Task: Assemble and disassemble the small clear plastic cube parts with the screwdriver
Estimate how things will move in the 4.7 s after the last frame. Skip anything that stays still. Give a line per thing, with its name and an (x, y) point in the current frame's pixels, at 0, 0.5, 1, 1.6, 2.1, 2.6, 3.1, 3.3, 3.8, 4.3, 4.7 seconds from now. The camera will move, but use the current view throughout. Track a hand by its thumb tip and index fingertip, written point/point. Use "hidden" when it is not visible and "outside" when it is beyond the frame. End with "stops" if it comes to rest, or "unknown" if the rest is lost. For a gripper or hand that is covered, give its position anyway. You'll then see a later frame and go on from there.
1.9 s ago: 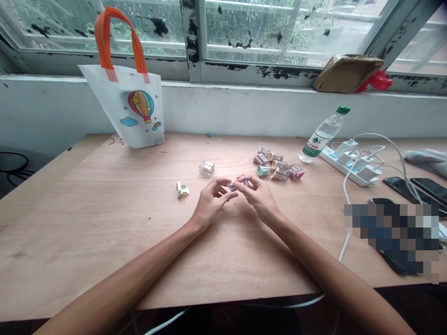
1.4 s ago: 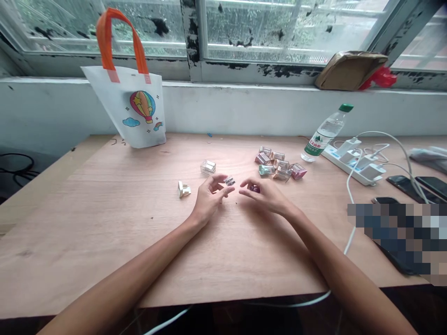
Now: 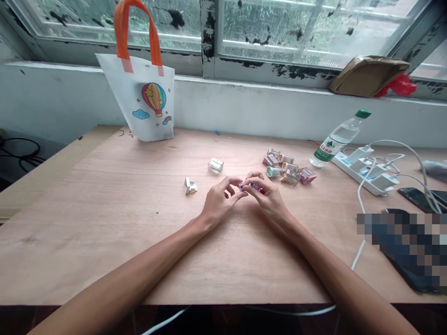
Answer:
red and purple handled screwdriver: (257, 188) (256, 188) (254, 186) (254, 187) (257, 187) (253, 185) (256, 191) (259, 190) (266, 186) (270, 196) (267, 188)
tiny dark screw: hidden hidden hidden hidden hidden hidden hidden hidden (255, 204) (257, 204) (254, 190)
left hand: (248, 193)/(244, 186) (249, 194)/(245, 185) (249, 195)/(244, 184) (247, 192)/(242, 182) (245, 191)/(241, 180) (246, 189)/(241, 179) (242, 190)/(239, 184) (245, 190)/(240, 183) (246, 189)/(237, 180) (245, 187)/(237, 179) (249, 194)/(242, 185)
right hand: (245, 187)/(241, 187) (246, 187)/(242, 189) (247, 187)/(244, 183) (244, 188)/(244, 188) (245, 186)/(245, 188) (245, 184)/(242, 184) (243, 187)/(244, 187) (245, 186)/(244, 187) (251, 184)/(249, 185) (258, 205)/(257, 204) (255, 191)/(255, 194)

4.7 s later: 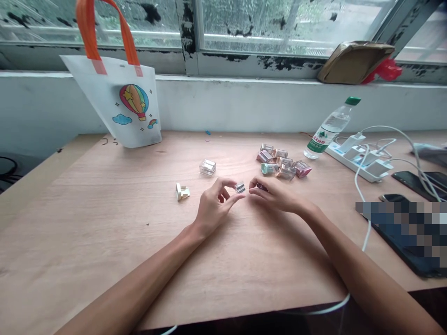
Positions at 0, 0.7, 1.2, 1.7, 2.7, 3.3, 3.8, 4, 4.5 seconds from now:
red and purple handled screwdriver: (263, 187) (259, 187) (257, 188) (254, 187) (272, 177) (258, 186) stops
small metal sharpener block: (240, 187) (238, 187) (240, 189) (240, 188) (240, 199) stops
left hand: (244, 196)/(236, 188) (243, 195)/(235, 188) (244, 198)/(237, 189) (243, 198)/(238, 190) (243, 205)/(240, 198) stops
right hand: (250, 192)/(251, 195) (248, 193)/(247, 193) (246, 192)/(244, 193) (243, 191)/(245, 188) (266, 169)/(265, 164) (264, 175)/(265, 170) (266, 176)/(260, 162) (265, 176)/(257, 164) (258, 179)/(259, 161)

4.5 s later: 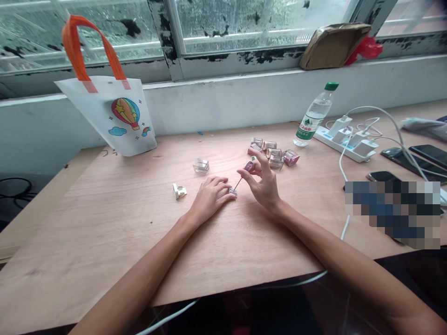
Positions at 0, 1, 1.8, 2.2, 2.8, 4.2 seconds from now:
red and purple handled screwdriver: (242, 177) (242, 176) (242, 178) (241, 177) (242, 180) (255, 181)
right hand: (242, 172)/(242, 155) (249, 168)/(245, 157) (242, 172)/(239, 159) (244, 170)/(240, 166) (243, 171)/(238, 162) (250, 165)/(249, 163)

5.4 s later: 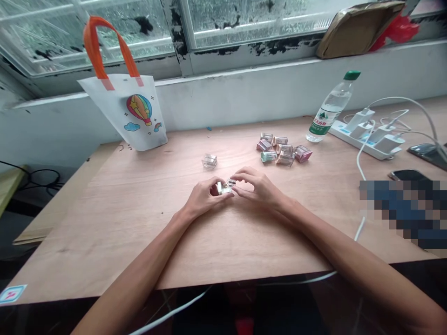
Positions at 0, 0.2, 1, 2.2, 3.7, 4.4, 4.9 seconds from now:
small metal sharpener block: (231, 183) (229, 188) (231, 189) (226, 185) (213, 176) (186, 169) (190, 169)
cream plastic sharpener base: (222, 188) (222, 189) (222, 189) (219, 187) (204, 176) (178, 171) (182, 170)
clear plastic cube cover: (210, 162) (210, 162) (210, 162) (210, 162) (210, 162) (208, 164) (204, 171)
left hand: (232, 195)/(226, 187) (233, 196)/(228, 186) (233, 199)/(228, 186) (234, 197)/(229, 182) (210, 173)/(212, 169) (185, 166)/(178, 161) (189, 166)/(186, 163)
right hand: (234, 190)/(229, 183) (233, 193)/(226, 187) (235, 193)/(228, 188) (233, 189)/(225, 179) (226, 176)/(227, 170) (206, 169)/(207, 159) (206, 165)/(206, 168)

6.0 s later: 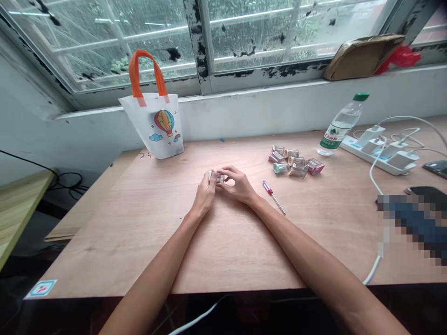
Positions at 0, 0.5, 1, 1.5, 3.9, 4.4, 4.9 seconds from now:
cream plastic sharpener base: (212, 177) (214, 178) (216, 176) (215, 177) (226, 173) stops
clear plastic cube cover: (221, 178) (222, 178) (221, 177) (220, 178) (231, 173) stops

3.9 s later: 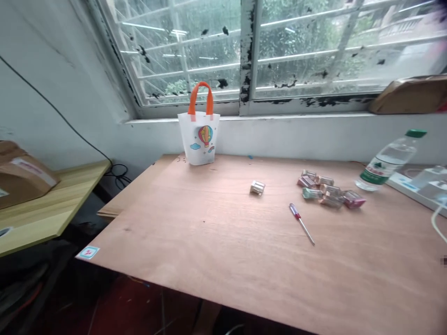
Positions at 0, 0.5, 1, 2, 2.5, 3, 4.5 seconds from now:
cream plastic sharpener base: (254, 188) (254, 188) (254, 188) (254, 184) (205, 191) (210, 200) (249, 179)
clear plastic cube cover: (258, 188) (258, 188) (258, 188) (262, 185) (263, 185) (263, 185) (265, 182)

